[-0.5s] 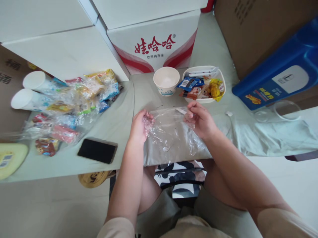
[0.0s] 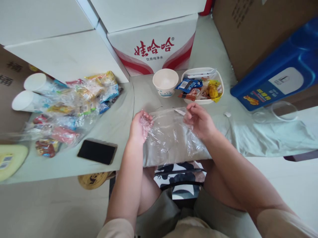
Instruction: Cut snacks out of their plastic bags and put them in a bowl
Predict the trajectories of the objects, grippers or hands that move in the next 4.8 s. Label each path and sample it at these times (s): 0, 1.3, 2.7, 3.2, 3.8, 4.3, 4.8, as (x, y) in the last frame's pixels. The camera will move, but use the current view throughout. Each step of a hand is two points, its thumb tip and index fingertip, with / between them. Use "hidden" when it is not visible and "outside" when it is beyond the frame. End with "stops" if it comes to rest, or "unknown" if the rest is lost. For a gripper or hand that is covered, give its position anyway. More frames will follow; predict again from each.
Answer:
empty clear plastic bag: (167, 134) (170, 130) (168, 128) (176, 132) (189, 152) (165, 130) (168, 130)
left hand: (144, 110)/(145, 116) (154, 122)/(144, 107) (146, 120)/(141, 111) (146, 120)/(142, 121) (162, 125)/(157, 123) (124, 107)/(151, 104) (167, 122)/(165, 117)
right hand: (189, 109)/(189, 109) (190, 109)/(196, 106) (193, 110)/(194, 106) (203, 113)/(205, 116) (183, 125)/(178, 121) (173, 125)/(175, 127) (175, 124)/(174, 122)

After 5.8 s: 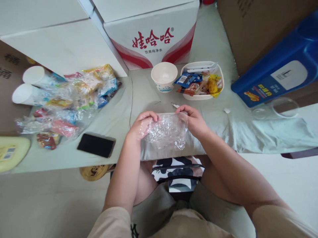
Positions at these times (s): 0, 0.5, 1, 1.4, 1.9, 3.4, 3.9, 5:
empty clear plastic bag: (166, 130) (166, 128) (165, 129) (164, 132) (164, 131) (167, 115) (169, 118) (175, 112)
left hand: (157, 120)/(154, 122) (158, 120)/(156, 118) (156, 123)/(157, 115) (159, 124)/(161, 117) (163, 122)/(162, 118) (158, 114)/(157, 112) (155, 111)/(153, 114) (180, 116)/(171, 112)
right hand: (176, 115)/(177, 115) (176, 114)/(176, 110) (176, 116)/(175, 114) (172, 120)/(170, 121) (172, 122)/(169, 123) (174, 112)/(175, 115) (189, 99)/(186, 116) (180, 115)/(179, 114)

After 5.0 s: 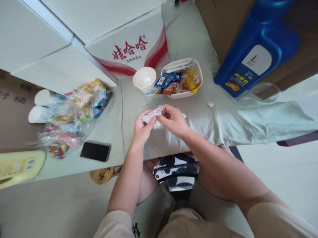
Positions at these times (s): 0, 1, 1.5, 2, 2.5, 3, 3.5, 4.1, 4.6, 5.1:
clear plastic outer snack bag: (83, 101) (84, 101) (84, 100) (118, 110) (164, 124) (152, 117) (151, 116) (137, 116) (144, 114) (146, 117)
yellow wrapped snack cake: (82, 102) (83, 101) (83, 101) (116, 108) (160, 117) (151, 114) (150, 114) (136, 115) (144, 114) (147, 117)
white utility knife: (183, 115) (183, 115) (183, 115) (183, 115) (183, 115) (183, 115) (183, 115) (160, 113) (154, 119) (168, 113)
left hand: (157, 119)/(153, 116) (74, 76)/(78, 76) (92, 109)/(75, 100) unknown
right hand: (157, 119)/(158, 117) (148, 126)/(148, 128) (146, 133)/(147, 134) (144, 133)/(140, 127) (163, 117)/(161, 104) (154, 126)/(153, 125) (157, 120)/(161, 115) (164, 116)/(163, 117) (159, 119)/(157, 123) (172, 114)/(171, 113)

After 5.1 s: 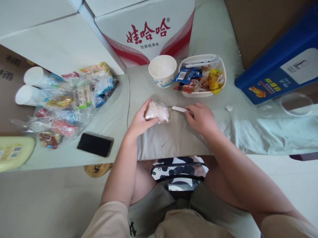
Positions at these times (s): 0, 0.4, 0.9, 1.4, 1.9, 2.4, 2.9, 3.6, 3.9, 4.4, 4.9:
clear plastic outer snack bag: (158, 112) (159, 115) (164, 121) (158, 119) (162, 111) (166, 112) (165, 113) (165, 114) stops
yellow wrapped snack cake: (158, 112) (160, 115) (164, 122) (158, 120) (162, 111) (167, 112) (166, 113) (166, 114) stops
white utility knife: (183, 110) (179, 111) (179, 111) (175, 108) stops
left hand: (158, 119)/(150, 99) (162, 120)/(157, 105) (157, 112)/(157, 110) (145, 107)/(143, 106) (145, 110)/(144, 103) (149, 112)/(149, 110) (151, 113)/(152, 109) (150, 112)/(152, 113) (150, 112)/(152, 113) (152, 114)/(154, 115) (153, 115)/(155, 116)
right hand: (186, 111)/(183, 110) (182, 114)/(178, 113) (180, 115)/(176, 115) (175, 121)/(171, 119) (184, 112)/(179, 106) (190, 107)/(184, 107) (185, 112)/(177, 107) (184, 112)/(180, 113) (184, 113)/(180, 113) (183, 114)/(179, 115) (181, 116)/(178, 118)

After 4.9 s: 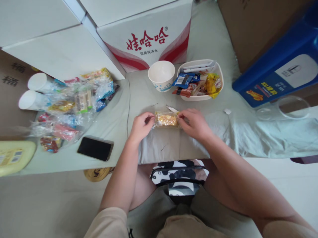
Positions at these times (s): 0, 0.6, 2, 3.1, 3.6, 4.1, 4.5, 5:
clear plastic outer snack bag: (166, 119) (166, 119) (164, 130) (148, 126) (144, 127) (149, 133) (156, 118) (162, 121)
yellow wrapped snack cake: (166, 120) (166, 120) (165, 122) (200, 75) (202, 80) stops
left hand: (153, 118)/(155, 119) (154, 118)/(155, 120) (155, 116)/(153, 117) (129, 112)/(126, 117) (129, 112)/(126, 118) (137, 114)/(140, 130) (129, 104)/(137, 112) (144, 109)/(142, 112)
right hand: (180, 119)/(178, 122) (180, 119)/(178, 122) (170, 128)/(172, 126) (202, 81)/(206, 62) (203, 71)/(202, 62) (165, 128)/(170, 108) (175, 111)/(179, 112) (176, 117)/(182, 104)

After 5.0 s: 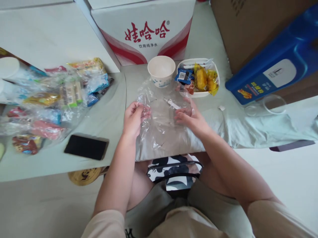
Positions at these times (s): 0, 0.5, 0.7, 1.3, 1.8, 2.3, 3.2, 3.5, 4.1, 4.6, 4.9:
clear plastic outer snack bag: (163, 116) (161, 118) (158, 116) (159, 114) (155, 127) (160, 129) (158, 149) (155, 139) (155, 116) (159, 117) (161, 119)
left hand: (145, 104)/(142, 107) (136, 106)/(131, 104) (131, 104)/(121, 101) (140, 110)/(134, 110) (121, 101)/(122, 109) (127, 102)/(127, 109) (150, 112)/(144, 113) (127, 101)/(135, 102) (160, 118)/(160, 112) (151, 115)/(148, 113) (148, 116)/(152, 115)
right hand: (177, 111)/(182, 100) (190, 101)/(195, 92) (183, 110)/(188, 94) (188, 109)/(185, 106) (184, 113)/(187, 120) (193, 110)/(196, 109) (161, 136)/(159, 129) (159, 133)/(162, 135) (169, 113)/(168, 111) (178, 111)/(175, 113) (174, 108)/(176, 116)

